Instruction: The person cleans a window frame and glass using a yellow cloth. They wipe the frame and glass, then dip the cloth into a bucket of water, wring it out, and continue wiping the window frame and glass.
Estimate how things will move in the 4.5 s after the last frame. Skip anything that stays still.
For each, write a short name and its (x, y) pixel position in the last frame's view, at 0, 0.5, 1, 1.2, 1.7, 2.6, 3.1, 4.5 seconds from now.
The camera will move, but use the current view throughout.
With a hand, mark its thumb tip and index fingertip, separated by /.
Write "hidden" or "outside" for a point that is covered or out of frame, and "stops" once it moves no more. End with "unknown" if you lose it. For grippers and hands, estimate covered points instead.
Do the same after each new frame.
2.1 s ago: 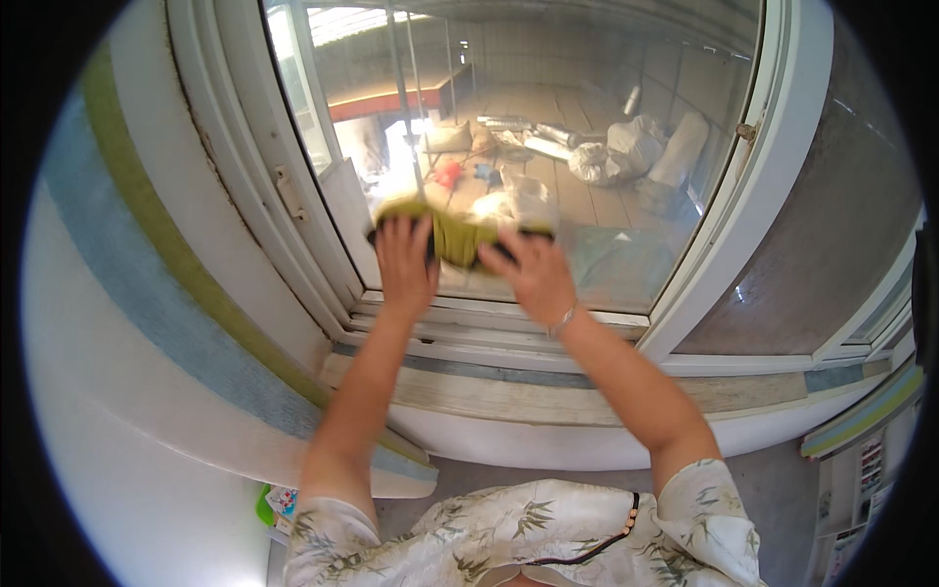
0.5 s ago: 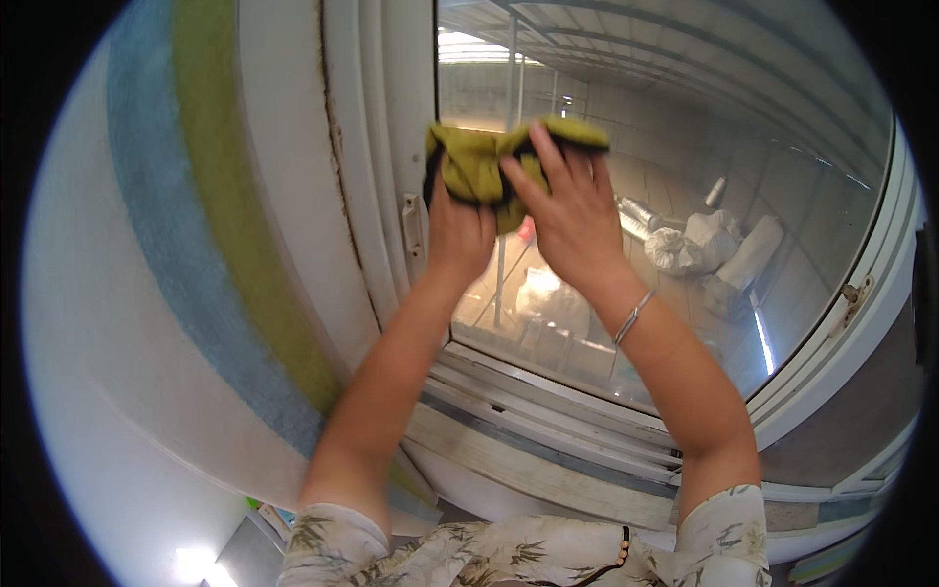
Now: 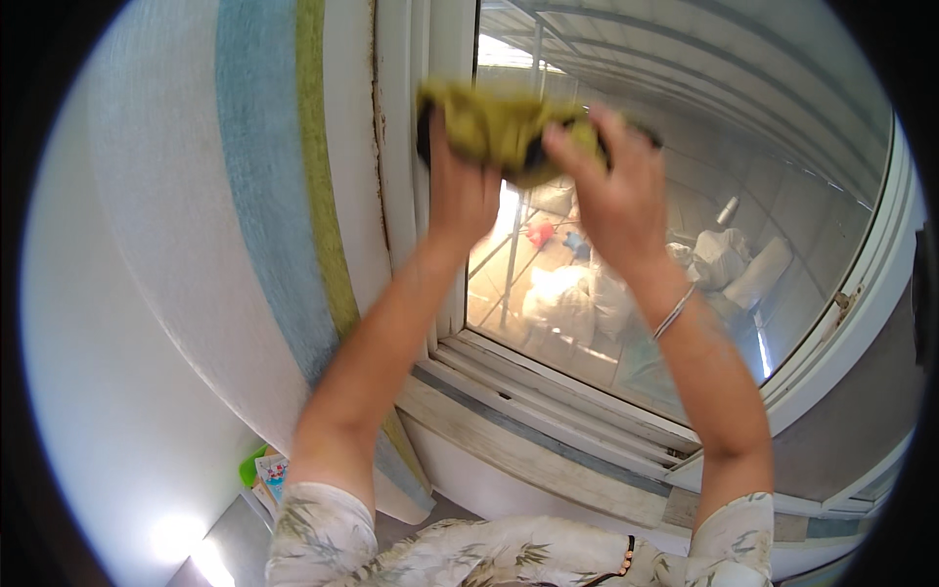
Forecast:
yellow cloth with black trim: (514, 132) (479, 164) (471, 316) (476, 262) (468, 294) (476, 337) (470, 323) (751, 291)
left hand: (496, 154)/(483, 108) (472, 195)/(467, 156) (478, 335)/(470, 309) (475, 289)/(459, 249) (478, 306)/(466, 276) (479, 359)/(469, 357) (467, 333)/(462, 324) (736, 295)/(786, 262)
right hand: (581, 165)/(553, 137) (517, 189)/(504, 170) (501, 337)/(490, 320) (523, 274)/(505, 259) (505, 324)/(489, 301) (500, 359)/(492, 343) (508, 345)/(490, 326) (734, 335)/(780, 340)

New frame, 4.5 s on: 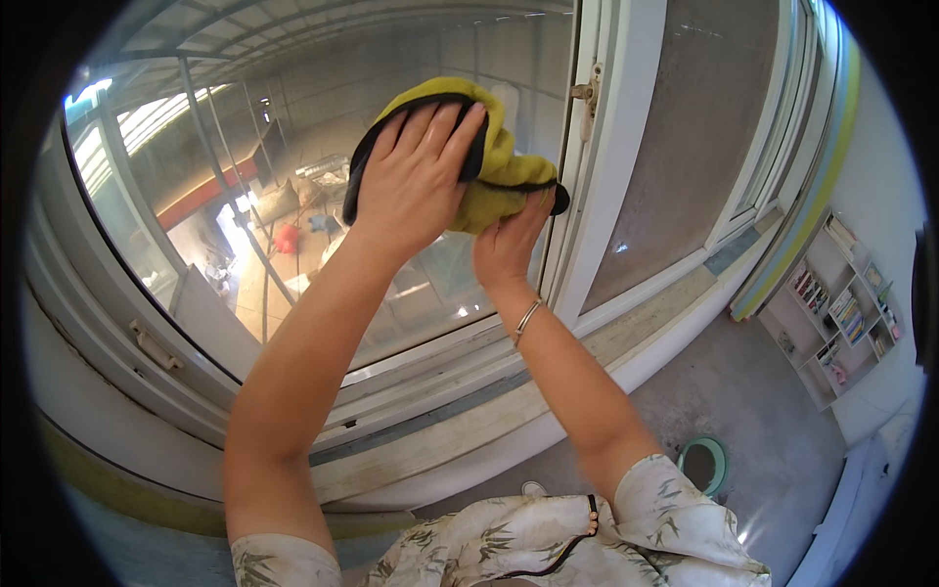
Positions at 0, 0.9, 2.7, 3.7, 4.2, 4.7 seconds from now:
yellow cloth with black trim: (472, 158) (451, 357) (441, 369) (511, 301) (517, 325) (462, 378)
white-framed sliding window screen: (694, 125) (694, 125) (718, 39) (722, 106) (735, 124) (733, 95)
left hand: (457, 175)/(486, 106) (435, 381)/(428, 349) (397, 307)/(398, 301) (453, 250)/(454, 237) (468, 264)/(469, 253) (455, 298)/(447, 286)
right hand: (489, 206)/(541, 175) (482, 363)/(478, 339) (572, 173)/(622, 149) (575, 158)/(625, 130) (572, 136)/(656, 81) (613, 161)/(667, 108)

